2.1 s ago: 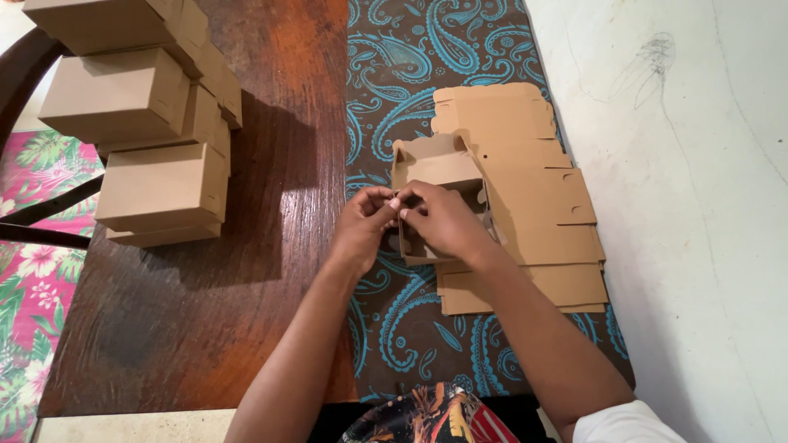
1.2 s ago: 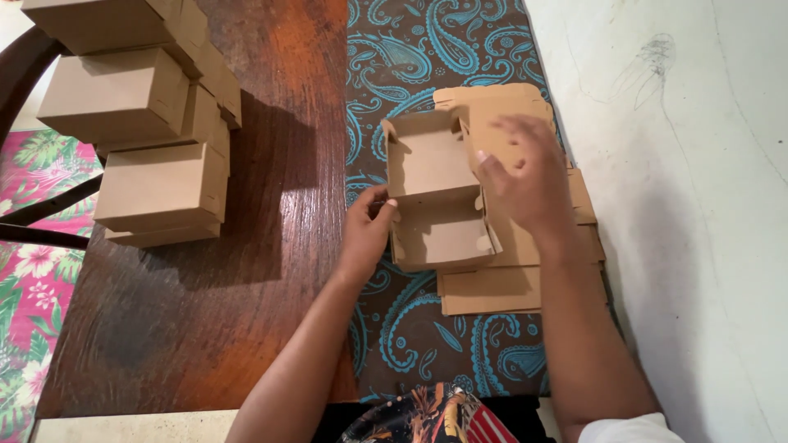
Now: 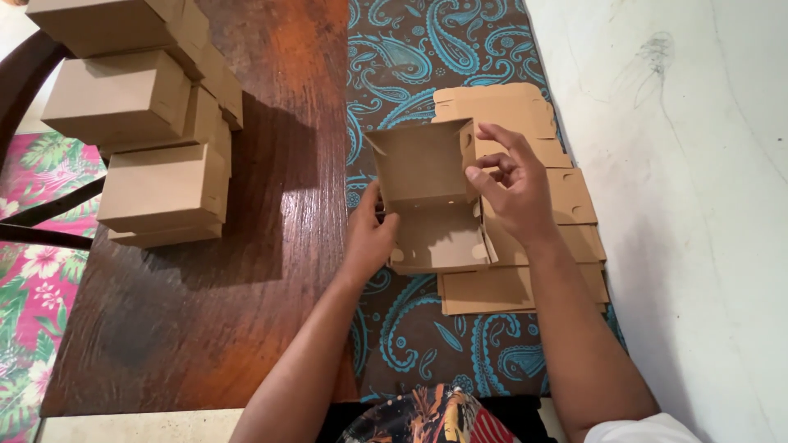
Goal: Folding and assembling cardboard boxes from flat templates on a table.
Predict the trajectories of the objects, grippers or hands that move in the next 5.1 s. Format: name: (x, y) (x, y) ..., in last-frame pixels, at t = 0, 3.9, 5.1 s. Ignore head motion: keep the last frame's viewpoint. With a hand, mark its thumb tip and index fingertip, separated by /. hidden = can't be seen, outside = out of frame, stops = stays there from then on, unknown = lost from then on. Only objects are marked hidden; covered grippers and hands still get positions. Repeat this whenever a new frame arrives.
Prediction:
left hand: (394, 215)/(388, 176) (101, 320)/(116, 354) (456, 194)/(459, 160)
right hand: (471, 173)/(486, 124) (476, 169)/(491, 133) (473, 172)/(478, 160)

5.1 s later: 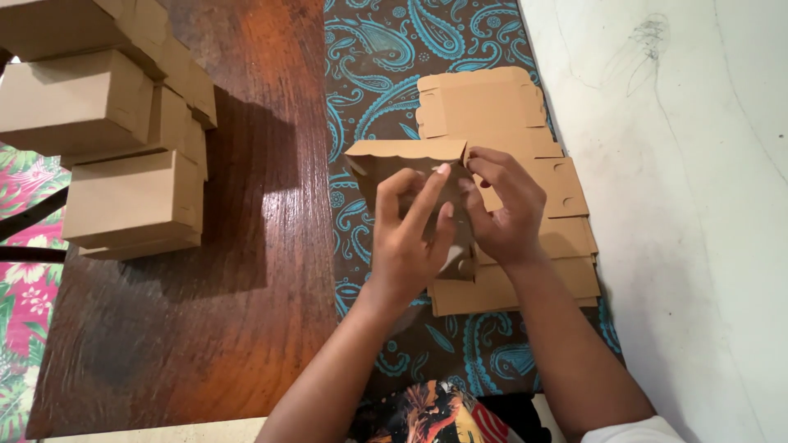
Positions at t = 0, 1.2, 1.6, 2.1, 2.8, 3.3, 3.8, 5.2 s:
left hand: (442, 202)/(443, 168) (451, 216)/(452, 179) (451, 217)/(449, 176) (467, 225)/(467, 181) (468, 229)/(472, 186) (467, 230)/(472, 186) (467, 228)/(471, 183) (350, 195)/(341, 159)
right hand: (459, 177)/(465, 164) (489, 159)/(474, 157) (487, 158)/(484, 159) (477, 164)/(493, 147) (484, 157)/(493, 153) (482, 160)/(490, 154) (474, 163)/(479, 157) (470, 167)/(474, 149)

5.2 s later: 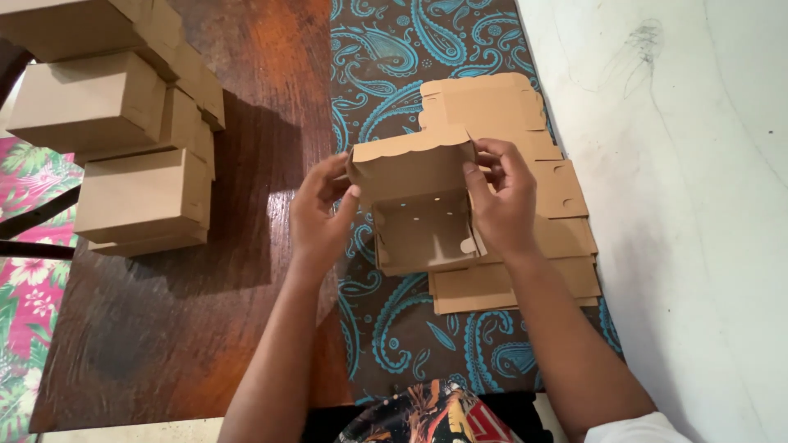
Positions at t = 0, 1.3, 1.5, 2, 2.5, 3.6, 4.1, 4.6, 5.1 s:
brown cardboard box with scalloped lid: (416, 201) (416, 196) (417, 196) (419, 196) (418, 196) (416, 200) (412, 221) (409, 196) (416, 199)
left hand: (355, 192)/(346, 156) (348, 187)/(344, 184) (349, 188)/(345, 184) (350, 188)/(350, 183) (341, 191)/(344, 188) (347, 185)/(337, 181) (335, 191)/(330, 193) (335, 192)/(333, 197) (355, 202)/(361, 161)
right hand: (472, 166)/(475, 148) (357, 218)/(347, 184) (363, 214)/(352, 181) (367, 211)/(354, 180) (362, 222)/(352, 186) (363, 225)/(350, 191) (406, 187)/(411, 140) (457, 166)/(453, 134) (478, 184)/(459, 151)

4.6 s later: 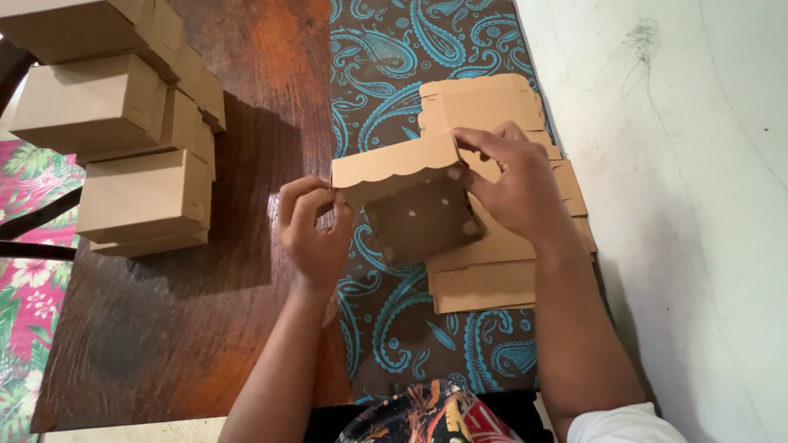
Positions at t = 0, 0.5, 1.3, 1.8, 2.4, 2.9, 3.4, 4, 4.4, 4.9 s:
brown cardboard box with scalloped lid: (409, 197) (419, 199) (416, 193) (415, 193) (415, 193) (416, 194) (428, 206) (408, 180) (172, 153) (124, 177)
left hand: (336, 193)/(334, 198) (356, 203)/(362, 162) (367, 224)/(379, 182) (365, 223)/(375, 184) (374, 237)/(375, 191) (373, 216)/(376, 192) (385, 212)/(389, 188) (389, 215)/(397, 188) (164, 206)/(145, 191) (122, 234)/(94, 206)
right hand: (457, 167)/(452, 135) (478, 184)/(459, 152) (451, 231)/(443, 185) (450, 234)/(454, 192) (450, 237)/(453, 197) (452, 207)/(455, 190) (452, 196)/(451, 167) (480, 175)/(471, 149) (496, 167)/(493, 140) (493, 167)/(488, 143)

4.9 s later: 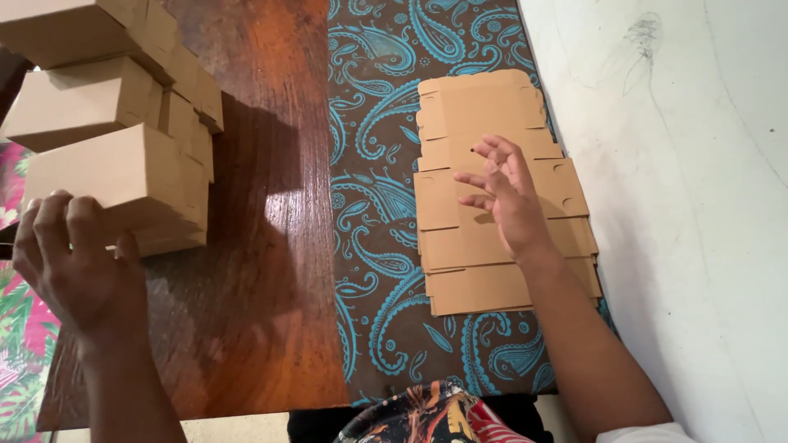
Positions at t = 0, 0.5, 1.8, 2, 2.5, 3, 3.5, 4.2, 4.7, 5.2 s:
brown cardboard box with scalloped lid: (108, 182) (62, 190) stops
left hand: (118, 236)/(87, 208) (244, 254)/(222, 216) (198, 234)/(170, 202) (204, 236)/(179, 203) (346, 257)/(343, 229) (450, 295)/(460, 266) (447, 292)/(458, 269) (444, 303)/(456, 270) (440, 287)/(450, 266) (436, 278)/(442, 255)
right hand: (489, 165)/(485, 140) (492, 165)/(490, 138) (490, 164)/(488, 137) (490, 164)/(487, 138) (459, 224)/(454, 191) (460, 220)/(456, 192) (455, 219)/(454, 194) (450, 250)/(450, 203) (458, 311)/(443, 236) (470, 319)/(446, 250)

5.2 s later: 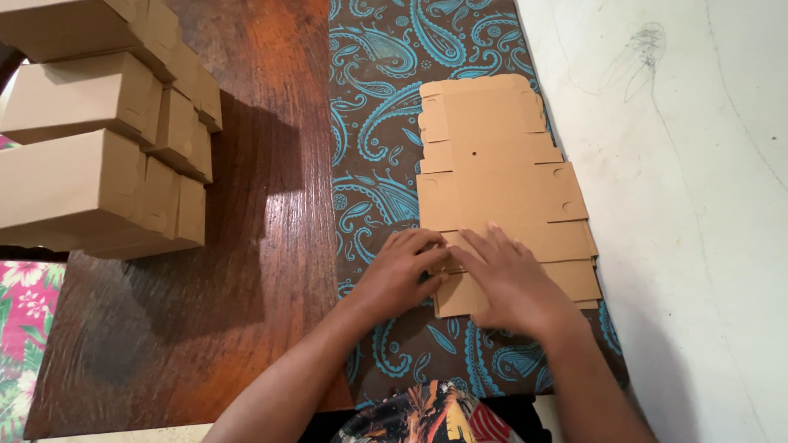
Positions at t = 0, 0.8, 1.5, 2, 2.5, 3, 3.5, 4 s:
flat cardboard box template: (501, 194) (500, 194) (502, 193) (501, 194) (501, 194) (501, 193) (499, 184) (531, 87)
left hand: (441, 280)/(448, 257) (441, 266)/(443, 257) (445, 272)/(425, 258) (448, 277)/(426, 259) (444, 276)/(439, 259) (432, 259)/(434, 245) (434, 273)/(452, 234) (438, 278)/(456, 247)
right hand: (475, 321)/(452, 252) (474, 268)/(473, 275) (505, 236)/(501, 249) (509, 235)/(506, 249) (507, 250)/(500, 252) (508, 269)/(496, 265) (535, 239)/(503, 209) (614, 166)/(596, 115)

